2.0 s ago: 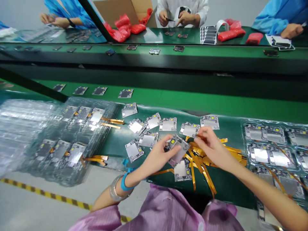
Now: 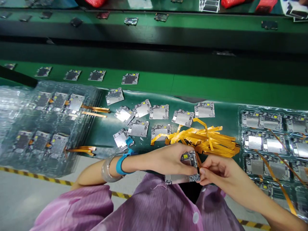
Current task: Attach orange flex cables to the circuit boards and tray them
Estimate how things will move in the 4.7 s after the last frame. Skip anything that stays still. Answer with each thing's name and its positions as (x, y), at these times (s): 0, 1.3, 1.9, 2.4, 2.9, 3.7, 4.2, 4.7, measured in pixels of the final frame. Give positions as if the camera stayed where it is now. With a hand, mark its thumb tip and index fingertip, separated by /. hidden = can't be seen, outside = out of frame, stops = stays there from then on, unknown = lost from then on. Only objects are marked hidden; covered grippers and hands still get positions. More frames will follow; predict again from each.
circuit board with silver shield: (185, 168) (187, 170) (187, 170) (195, 163) (222, 189) (281, 200) hidden hidden
orange flex cable: (199, 161) (201, 163) (202, 164) (211, 161) (240, 211) (285, 225) hidden hidden
circuit board with dark shield: (130, 79) (130, 79) (130, 79) (130, 79) (130, 79) (130, 79) (130, 79) (188, 84)
left hand: (196, 173)/(195, 168) (200, 175)/(198, 170) (201, 177)/(198, 174) (206, 163)/(204, 163) (224, 186)/(232, 184) (235, 175)/(234, 176) (192, 109)/(193, 106) (185, 92)/(184, 81)
right hand: (198, 169)/(201, 177) (201, 171)/(203, 178) (200, 175)/(204, 181) (221, 164)/(216, 161) (244, 199)/(234, 197) (302, 210)/(290, 206) unknown

